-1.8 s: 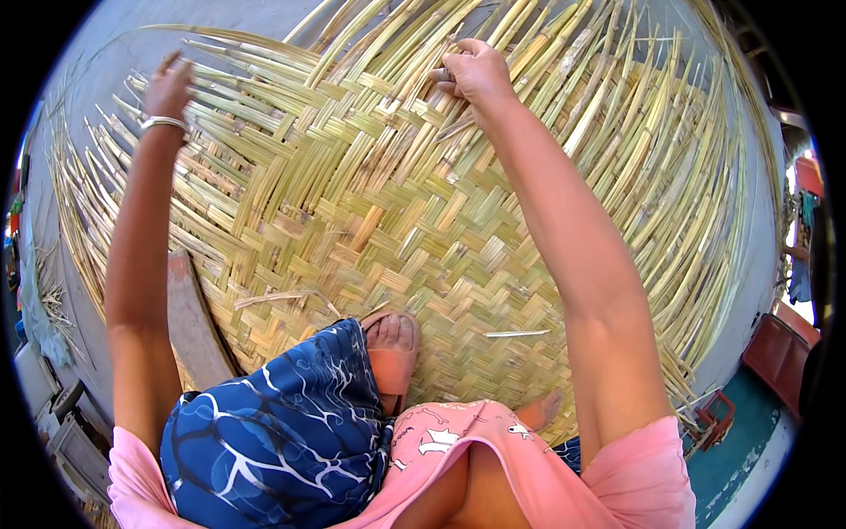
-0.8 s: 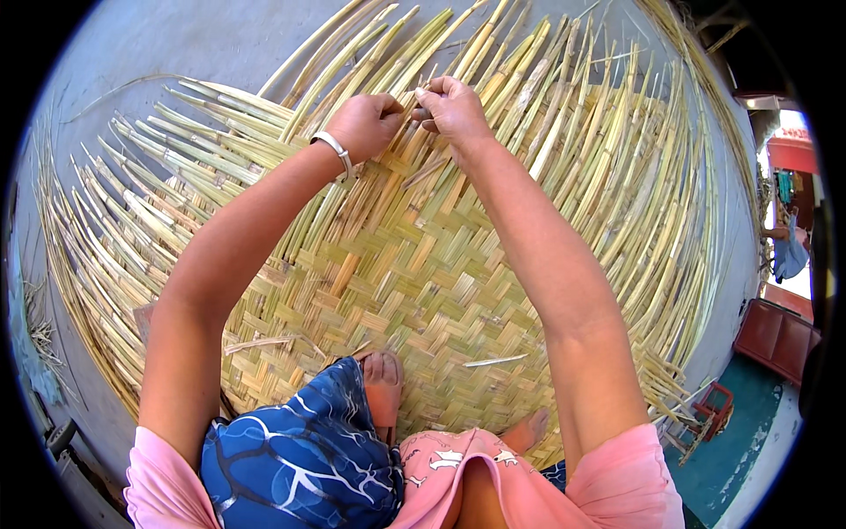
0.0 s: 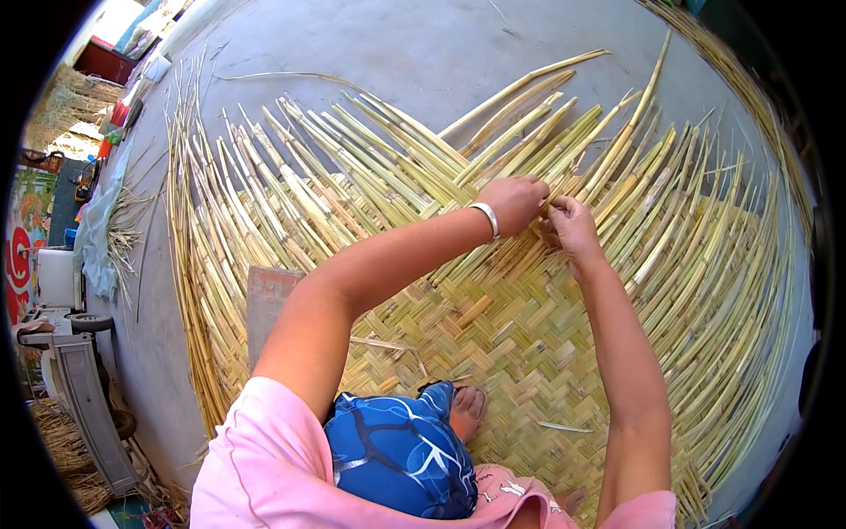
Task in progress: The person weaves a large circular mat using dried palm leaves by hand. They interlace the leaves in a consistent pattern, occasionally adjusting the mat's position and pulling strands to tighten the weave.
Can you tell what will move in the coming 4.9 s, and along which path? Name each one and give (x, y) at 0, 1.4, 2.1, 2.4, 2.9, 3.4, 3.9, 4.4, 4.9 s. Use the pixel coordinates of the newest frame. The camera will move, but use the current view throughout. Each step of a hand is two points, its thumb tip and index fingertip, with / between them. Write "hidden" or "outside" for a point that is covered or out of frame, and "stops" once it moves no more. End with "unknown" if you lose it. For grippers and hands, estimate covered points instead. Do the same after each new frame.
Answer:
left hand: (536, 211)/(539, 200) (641, 337)/(652, 338) (591, 350)/(600, 346) (579, 338)/(587, 334) (572, 335)/(581, 332) (571, 328)/(580, 323) (570, 322)/(577, 317) (568, 318)/(575, 312) (571, 325)/(577, 318)
right hand: (547, 204)/(546, 203) outside outside outside outside outside outside outside outside

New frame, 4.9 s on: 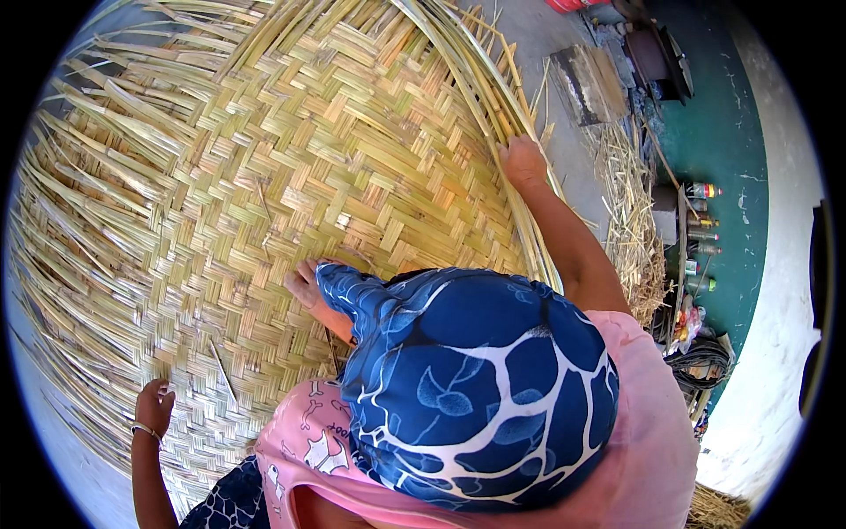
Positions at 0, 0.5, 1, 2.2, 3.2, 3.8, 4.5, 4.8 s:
long dried palm strip: (509, 139) (507, 138) (132, 272) hidden (35, 310) (77, 111) (126, 230) (120, 252)
left hand: (171, 396)/(165, 383) (171, 391)/(164, 378) (221, 280)/(226, 246) (112, 453)/(112, 452) (44, 370)/(38, 352) (84, 399)/(72, 391) (108, 365)/(110, 365) (103, 373)/(109, 370)
right hand: (501, 146)/(512, 146) (497, 124)/(496, 135) (39, 213)/(39, 196) unknown

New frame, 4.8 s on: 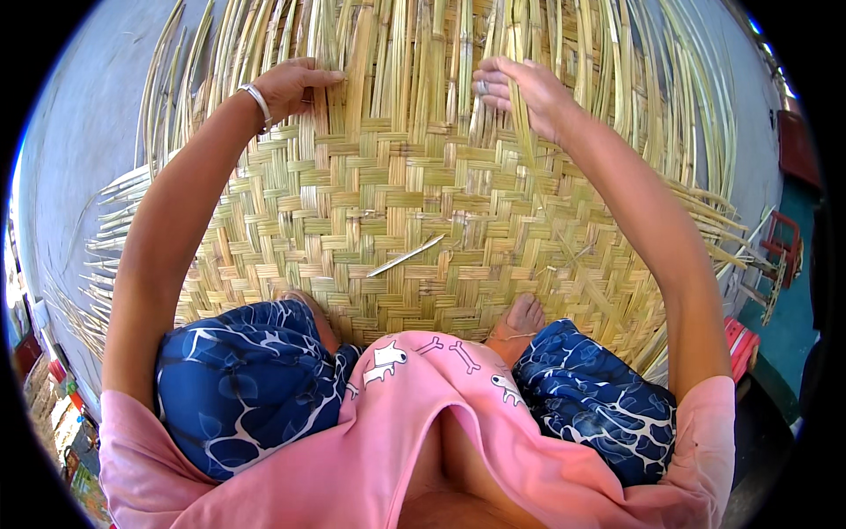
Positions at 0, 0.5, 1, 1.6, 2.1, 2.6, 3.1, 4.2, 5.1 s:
long dried palm strip: (521, 112) (508, 103) (505, 105) (508, 115) (516, 106) (517, 96) (433, 59) (343, 95) (369, 96)
left hand: (344, 73)/(339, 78) (331, 7)/(359, 34) (363, 29)/(380, 44) (383, 45)/(385, 52) (393, 5)/(396, 30) (440, 18)/(445, 33) (275, 21)/(277, 23) (309, 81)/(300, 79) (311, 89)/(289, 96)
right hand: (497, 58)/(484, 65) (479, 40)/(476, 56) (492, 42)/(477, 53) (504, 46)/(475, 49) (497, 65)/(491, 71) (461, 80)/(454, 92) (490, 86)/(489, 85) (486, 95)/(499, 105) (480, 94)/(495, 96)

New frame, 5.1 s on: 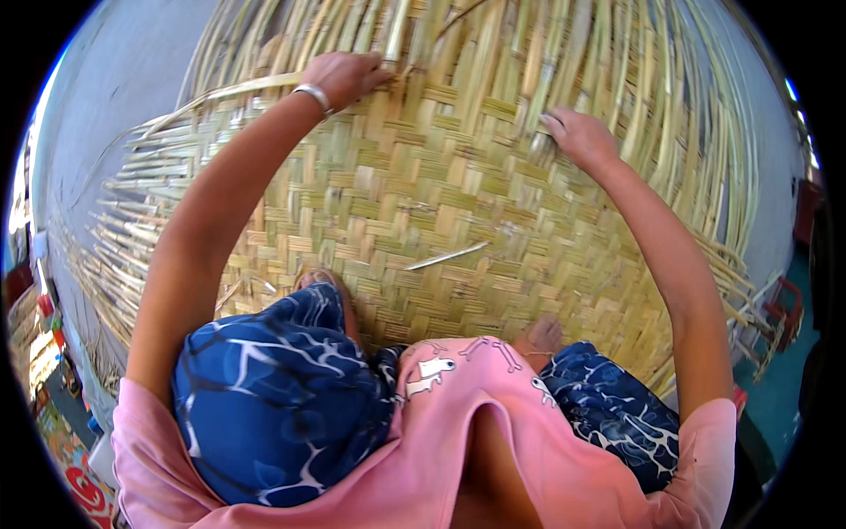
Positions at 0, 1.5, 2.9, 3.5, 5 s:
long dried palm strip: (443, 95) (496, 127) (359, 79) (387, 67) (393, 75)
left hand: (389, 74)/(364, 75) (458, 147)/(478, 115) (300, 53)/(307, 51) (309, 56)/(301, 65) (355, 39)/(321, 55)
right hand: (545, 118)/(556, 123) (531, 141)/(548, 147) (359, 88)/(373, 86) (371, 87)/(389, 74) (373, 87)/(398, 101)

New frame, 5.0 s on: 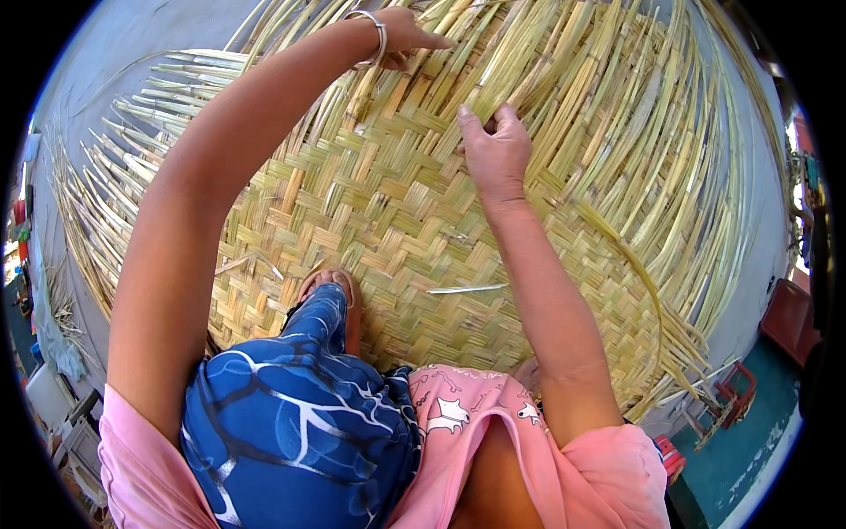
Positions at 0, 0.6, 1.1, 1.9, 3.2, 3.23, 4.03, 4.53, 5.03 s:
long dried palm strip: (485, 106) (488, 103) (486, 98) (466, 101) (335, 63) (333, 62) (371, 50) (380, 51) (331, 49)
left hand: (450, 51)/(404, 51) (460, 47)/(422, 49) (470, 47)/(465, 49) (437, 3)/(441, 11) (278, 36)/(292, 35) (279, 32)/(294, 30) (374, 33)/(369, 32) (370, 19)/(363, 24) (301, 21)/(307, 15)
right hand: (462, 110)/(479, 132) (465, 108)/(474, 122) (465, 99)/(469, 107) (446, 112)/(450, 94) (346, 66)/(357, 58) (345, 68)/(357, 62) (360, 61)/(372, 78) (371, 53)/(375, 61) (360, 63)/(371, 57)

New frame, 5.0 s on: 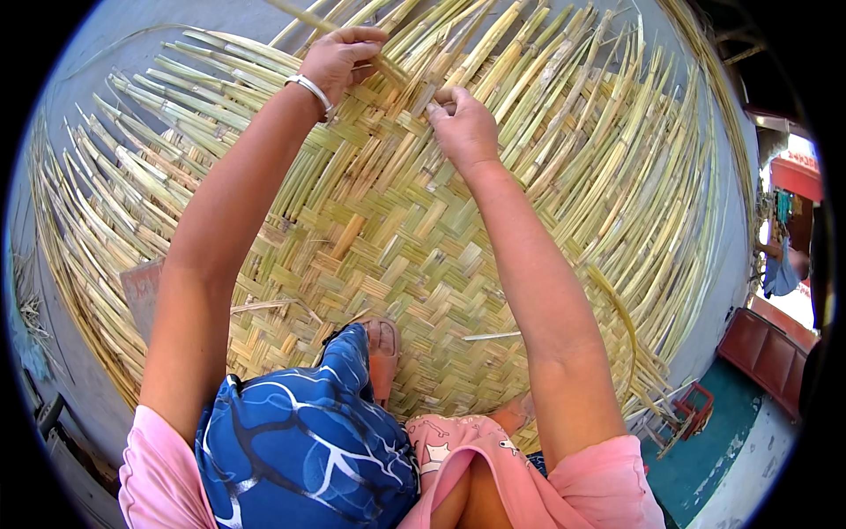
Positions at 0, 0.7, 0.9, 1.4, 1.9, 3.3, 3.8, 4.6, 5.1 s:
long dried palm strip: (403, 82) (369, 74) (361, 68) (408, 62) (416, 70) (341, 68) (339, 79) (470, 148) (470, 148)
left hand: (378, 40)/(383, 34) (318, 53)/(325, 43) (308, 42)/(314, 35) (380, 42)/(365, 32) (383, 47)/(376, 42) (313, 29)/(306, 40) (306, 44)/(289, 51) (355, 112)/(351, 81) (523, 195)/(522, 171)
right hand: (432, 108)/(439, 102) (388, 85)/(395, 73) (373, 82)/(388, 84) (394, 74)/(400, 79) (398, 76)/(406, 78) (378, 86)/(383, 82) (380, 106)/(377, 97) (578, 260)/(571, 240) (614, 310)/(600, 302)

